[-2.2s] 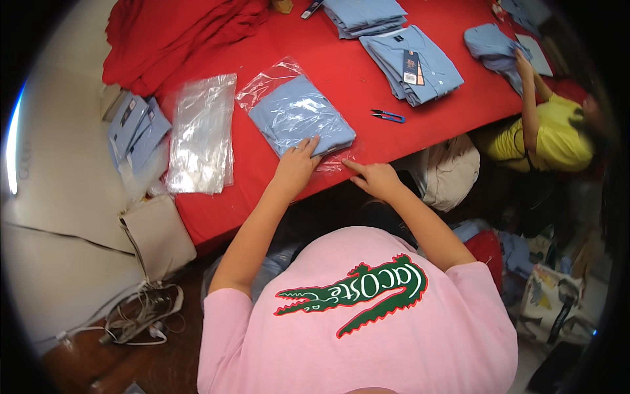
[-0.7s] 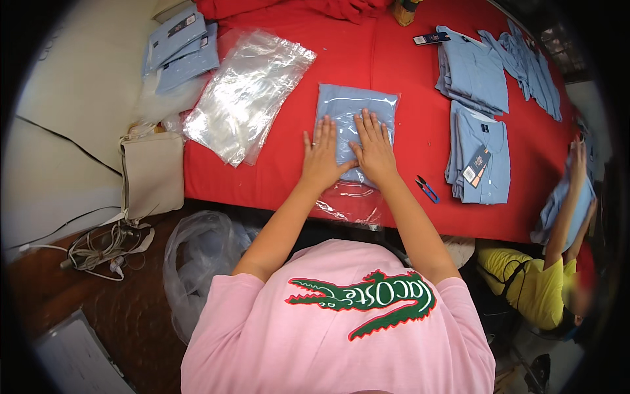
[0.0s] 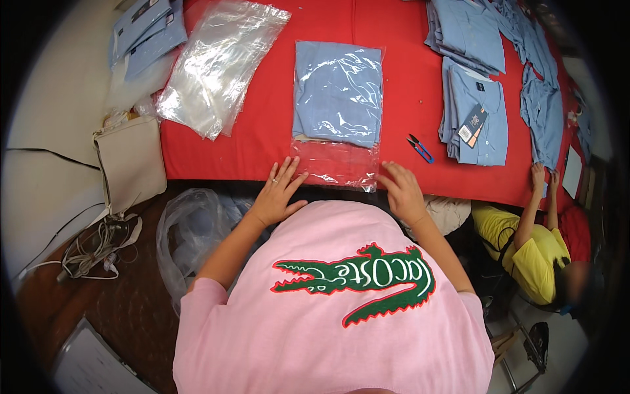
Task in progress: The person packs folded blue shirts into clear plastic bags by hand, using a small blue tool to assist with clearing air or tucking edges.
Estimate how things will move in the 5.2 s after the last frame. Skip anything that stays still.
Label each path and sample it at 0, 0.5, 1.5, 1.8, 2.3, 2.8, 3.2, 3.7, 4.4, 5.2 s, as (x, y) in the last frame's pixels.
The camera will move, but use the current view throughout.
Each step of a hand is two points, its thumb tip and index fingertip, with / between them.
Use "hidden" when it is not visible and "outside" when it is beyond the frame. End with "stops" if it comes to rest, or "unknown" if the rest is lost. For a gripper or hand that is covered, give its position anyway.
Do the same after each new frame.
folded blue shirt in clear plastic bag: (338, 96) (337, 95) (339, 109) (336, 108) (339, 107) (341, 107) (340, 109) (335, 113) (336, 113) (330, 109)
left hand: (306, 199)/(309, 170) (326, 158)/(340, 130) (349, 164)/(347, 160) (335, 161)/(332, 158) (304, 96)/(320, 87) (299, 99)/(319, 88) (300, 99)/(319, 86) (314, 200)/(325, 169) (313, 164)/(318, 155) (323, 122)/(319, 101)
right hand: (390, 185)/(380, 171) (374, 178)/(365, 161) (316, 144)/(314, 114) (309, 137)/(303, 109) (322, 172)/(312, 153) (319, 158)/(317, 148) (322, 171)/(317, 156) (411, 186)/(400, 168) (386, 141)/(379, 142) (361, 118)/(363, 98)

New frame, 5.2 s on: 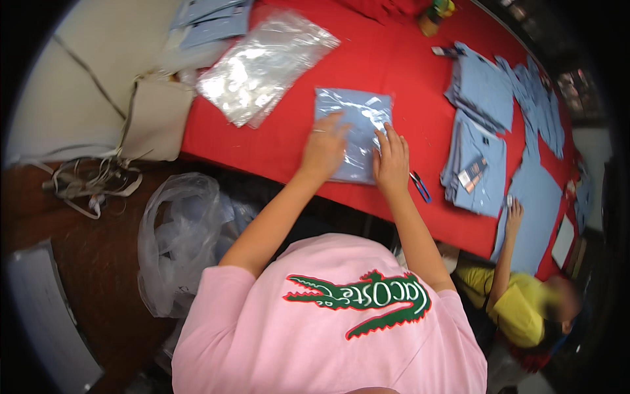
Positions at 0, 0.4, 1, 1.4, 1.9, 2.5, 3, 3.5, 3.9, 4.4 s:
folded blue shirt in clear plastic bag: (352, 135) (360, 134) (354, 135) (358, 126) (331, 101) outside stops
clear plastic bag: hidden hidden hidden hidden hidden (277, 62) (262, 58) (385, 22) (385, 63) (385, 69)
left hand: (344, 142)/(347, 122) (363, 132)/(366, 108) (354, 131)/(358, 107) (316, 180)/(322, 146) (291, 110)/(296, 94) (255, 62)/(242, 40) (263, 94)/(265, 83) (297, 53)/(286, 28) (319, 39)/(312, 21) (320, 41)/(315, 23)
right hand: (378, 149)/(385, 131) (367, 136)/(378, 113) (361, 143)/(373, 115) (378, 168)/(365, 149) (386, 87)/(382, 65) (334, 134)/(335, 127) (266, 90)/(262, 73) (414, 54)/(404, 45) (421, 93)/(416, 90) (427, 105)/(424, 102)

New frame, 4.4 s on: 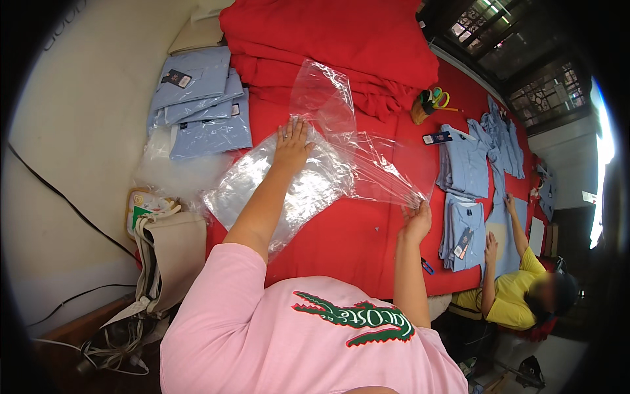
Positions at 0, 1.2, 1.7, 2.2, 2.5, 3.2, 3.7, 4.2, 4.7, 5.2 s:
folded blue shirt with dark hang tag: (465, 234) (465, 234) (465, 234) (465, 234) (465, 234) (465, 234) (465, 234) (467, 234) (444, 223) (348, 265)
clear plastic bag: (384, 170) (347, 128) (359, 150) (428, 182) (460, 256) (412, 305) (432, 325) (432, 334) (430, 325) (410, 314)
left hand: (313, 143)/(304, 120) (318, 167)/(311, 139) (325, 156)/(315, 127) (318, 151)/(308, 124) (325, 153)/(311, 124) (430, 292)/(435, 279) (445, 257)/(440, 259) (456, 232)/(449, 231) (429, 229)/(428, 207) (324, 279)/(310, 262)
right hand: (424, 202)/(420, 196) (348, 122)/(347, 116) (376, 130)/(384, 127) (468, 179)/(469, 186) (477, 247)/(478, 238) (442, 299)/(447, 284) (437, 337)/(436, 335) (433, 344)/(432, 341) (430, 343)/(429, 339) (417, 303)/(414, 303)

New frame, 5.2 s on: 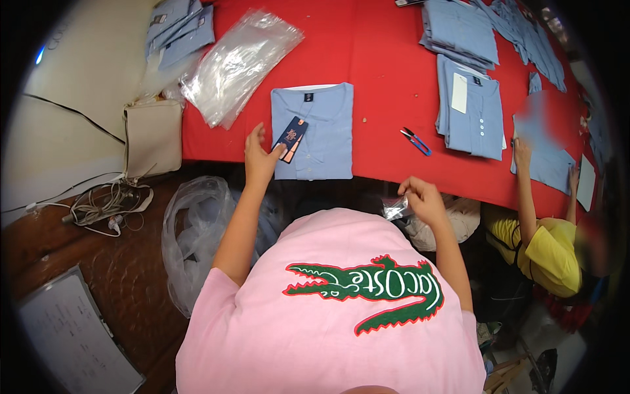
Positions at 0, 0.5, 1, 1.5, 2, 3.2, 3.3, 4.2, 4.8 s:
clear plastic bag: (396, 207) (429, 175) (387, 168) (360, 172) (401, 165) (400, 167) (398, 165) (396, 169) (374, 164)
small blue thread snips: (416, 142) (414, 136) (378, 134) (328, 130) (399, 111) (399, 113) (397, 112) (397, 112) (368, 115)
left hand: (283, 145)/(267, 127) (320, 133)/(323, 130) (313, 116)/(314, 116) (320, 117)/(320, 117) (243, 188)/(241, 182) (320, 128)/(318, 125) (318, 129)/(316, 126) (328, 129)/(330, 123) (327, 133)/(330, 126)
right hand: (408, 194)/(404, 193) (412, 139)/(418, 130) (381, 133)/(382, 137) (326, 140)/(338, 136) (397, 114)/(412, 113) (397, 119)/(400, 108) (388, 120)/(387, 108) (350, 146)/(345, 139) (373, 111)/(370, 116)

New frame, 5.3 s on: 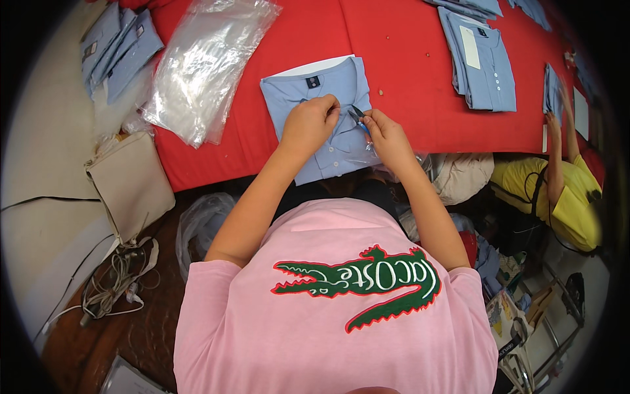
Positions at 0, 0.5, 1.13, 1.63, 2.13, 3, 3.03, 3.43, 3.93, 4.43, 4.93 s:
clear plastic bag: (391, 158) (397, 164) (385, 169) (405, 156) (404, 161) (406, 154) (406, 154) (406, 153) (409, 139) (379, 183) (390, 193)
small blue thread snips: (360, 119) (346, 117) (371, 107) (356, 101) (351, 114) (345, 122) (345, 122) (344, 120) (413, 82) stops
left hand: (336, 111)/(336, 108) (334, 106)/(333, 104) (302, 160)/(301, 152) (330, 114)/(328, 108) (323, 108)/(321, 107) (326, 116)/(324, 111) (326, 116)/(324, 111) (323, 117)/(320, 111) (316, 199)/(316, 186) (372, 202)/(373, 145) (377, 177)/(369, 173)
right hand: (364, 118)/(362, 122) (339, 122)/(347, 122) (367, 107)/(372, 110) (347, 105)/(353, 98) (342, 119)/(353, 120) (339, 127)/(350, 122) (339, 127)/(350, 122) (341, 123)/(351, 121) (411, 80)/(416, 79) (391, 178)/(376, 149) (418, 182)/(414, 179)

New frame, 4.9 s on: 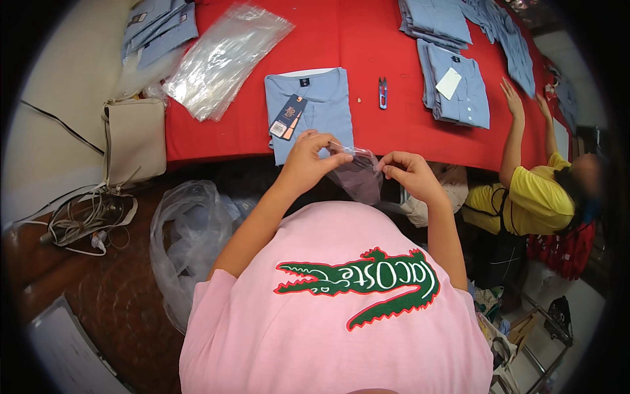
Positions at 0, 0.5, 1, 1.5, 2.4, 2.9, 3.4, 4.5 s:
clear plastic bag: (357, 175) (364, 191) (356, 199) (375, 197) (388, 185) (355, 188) (338, 193) (327, 188)
left hand: (346, 156)/(339, 153) (358, 155)/(354, 157) (343, 157)/(345, 158) (353, 226)/(353, 200) (374, 195)/(364, 173) (356, 192)/(361, 177) (308, 192)/(317, 186) (297, 183)/(296, 182)
right hand: (384, 169)/(380, 167) (393, 162)/(401, 154) (386, 192)/(383, 184) (413, 163)/(403, 159) (416, 166)/(399, 160) (372, 205)/(364, 178) (364, 173)/(354, 169) (350, 170)/(347, 166)

